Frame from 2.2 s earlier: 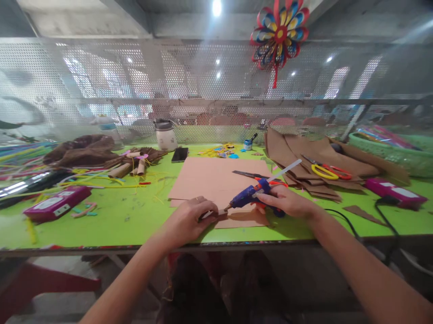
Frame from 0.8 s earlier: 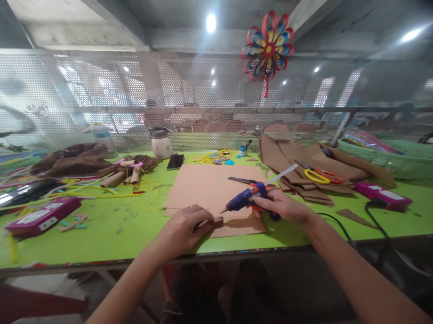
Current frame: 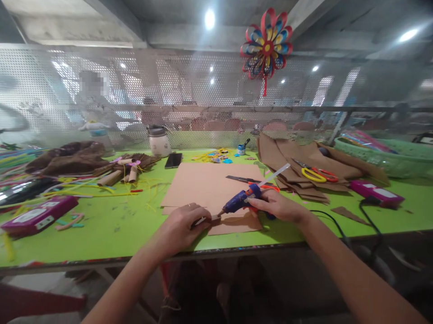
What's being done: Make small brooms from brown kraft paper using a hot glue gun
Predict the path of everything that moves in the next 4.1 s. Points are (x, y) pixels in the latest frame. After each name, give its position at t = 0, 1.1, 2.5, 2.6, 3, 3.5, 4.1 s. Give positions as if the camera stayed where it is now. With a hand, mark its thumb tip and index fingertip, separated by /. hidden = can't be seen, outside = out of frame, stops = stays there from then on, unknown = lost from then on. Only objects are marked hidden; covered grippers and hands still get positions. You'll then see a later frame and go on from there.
blue hot glue gun: (242, 198) (245, 198) (248, 190) (247, 189) (248, 189) (246, 186) (248, 193)
small rolled brown paper broom piece: (210, 219) (210, 219) (205, 199) (205, 200) (205, 198) (208, 201) (211, 209)
left hand: (209, 223)/(211, 225) (209, 222)/(211, 223) (211, 206)/(204, 204) (212, 209)/(206, 204) (211, 205)/(203, 212) (209, 207)/(209, 209) (213, 215)/(208, 219)
right hand: (249, 202)/(256, 216) (250, 202)/(258, 216) (255, 194)/(252, 207) (255, 194)/(252, 207) (256, 193)/(250, 204) (253, 191)/(252, 206) (253, 197)/(252, 210)

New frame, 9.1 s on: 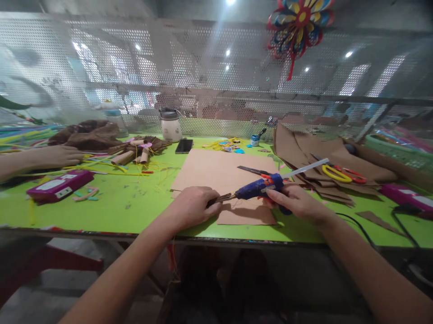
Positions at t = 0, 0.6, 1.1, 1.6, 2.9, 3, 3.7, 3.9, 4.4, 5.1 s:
blue hot glue gun: (260, 186) (262, 185) (266, 180) (265, 184) (261, 185) stops
small rolled brown paper broom piece: (221, 198) (220, 197) (220, 197) (218, 189) (220, 195) stops
right hand: (266, 192)/(269, 208) (268, 191)/(271, 206) (273, 186)/(269, 199) (273, 190)/(269, 203) (269, 191)/(271, 207) (269, 190)/(272, 207) (270, 191)/(267, 205) (266, 191)/(263, 204) (266, 188)/(262, 202) (269, 188)/(264, 201)

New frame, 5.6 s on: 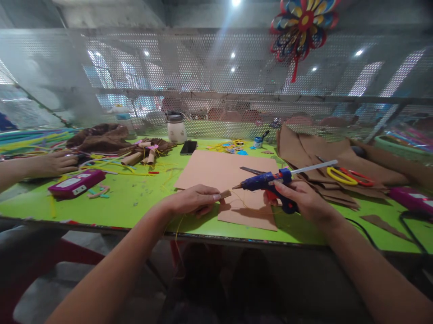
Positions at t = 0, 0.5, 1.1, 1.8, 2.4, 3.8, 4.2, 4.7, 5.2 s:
blue hot glue gun: (267, 181) (265, 179) (267, 177) (259, 183) (256, 186) (256, 187) (257, 189) (257, 184) (264, 175)
left hand: (223, 198)/(220, 210) (220, 194)/(217, 201) (221, 189)/(217, 193) (220, 193)/(214, 206) (219, 194)/(212, 207) (219, 197)/(213, 208) (219, 195)/(211, 207) (219, 195)/(214, 208) (220, 196)/(210, 208)
right hand: (275, 187)/(268, 198) (274, 185)/(265, 195) (275, 183)/(266, 194) (264, 189)/(261, 205) (261, 194)/(261, 206) (261, 194)/(262, 208) (261, 195)/(262, 209) (262, 191)/(263, 206) (269, 181)/(263, 194)

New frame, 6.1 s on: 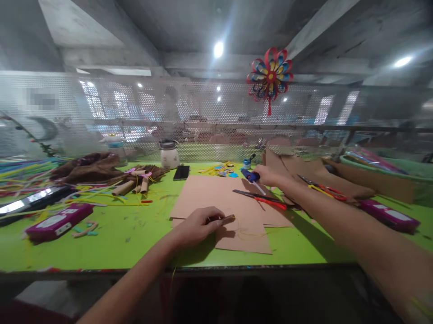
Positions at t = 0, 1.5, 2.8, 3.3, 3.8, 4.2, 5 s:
small rolled brown paper broom piece: (225, 220) (227, 209) (237, 228) (237, 229) (225, 217) (221, 221) (220, 221)
small kraft paper sheet: (242, 232) (242, 232) (242, 232) (262, 234) (250, 221) (244, 217) (243, 217)
left hand: (224, 221)/(226, 222) (224, 216)/(226, 213) (236, 229)/(235, 230) (236, 231)/(235, 231) (223, 220)/(224, 222) (220, 222)/(219, 223) (221, 222)/(217, 225)
right hand: (251, 178)/(250, 173) (242, 217)/(244, 224) (296, 227)/(293, 226) (276, 258)/(276, 261) (260, 247)/(258, 250) (251, 233)/(250, 238) (250, 233)/(248, 236)

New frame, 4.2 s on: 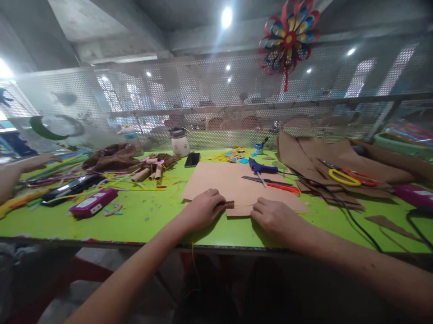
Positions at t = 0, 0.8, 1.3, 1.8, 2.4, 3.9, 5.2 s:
right hand: (259, 217)/(257, 221) (257, 217)/(255, 219) (254, 218)/(249, 217) (251, 216)/(250, 218) (247, 209)/(247, 213) (241, 200)/(245, 204) (244, 201)/(231, 197)

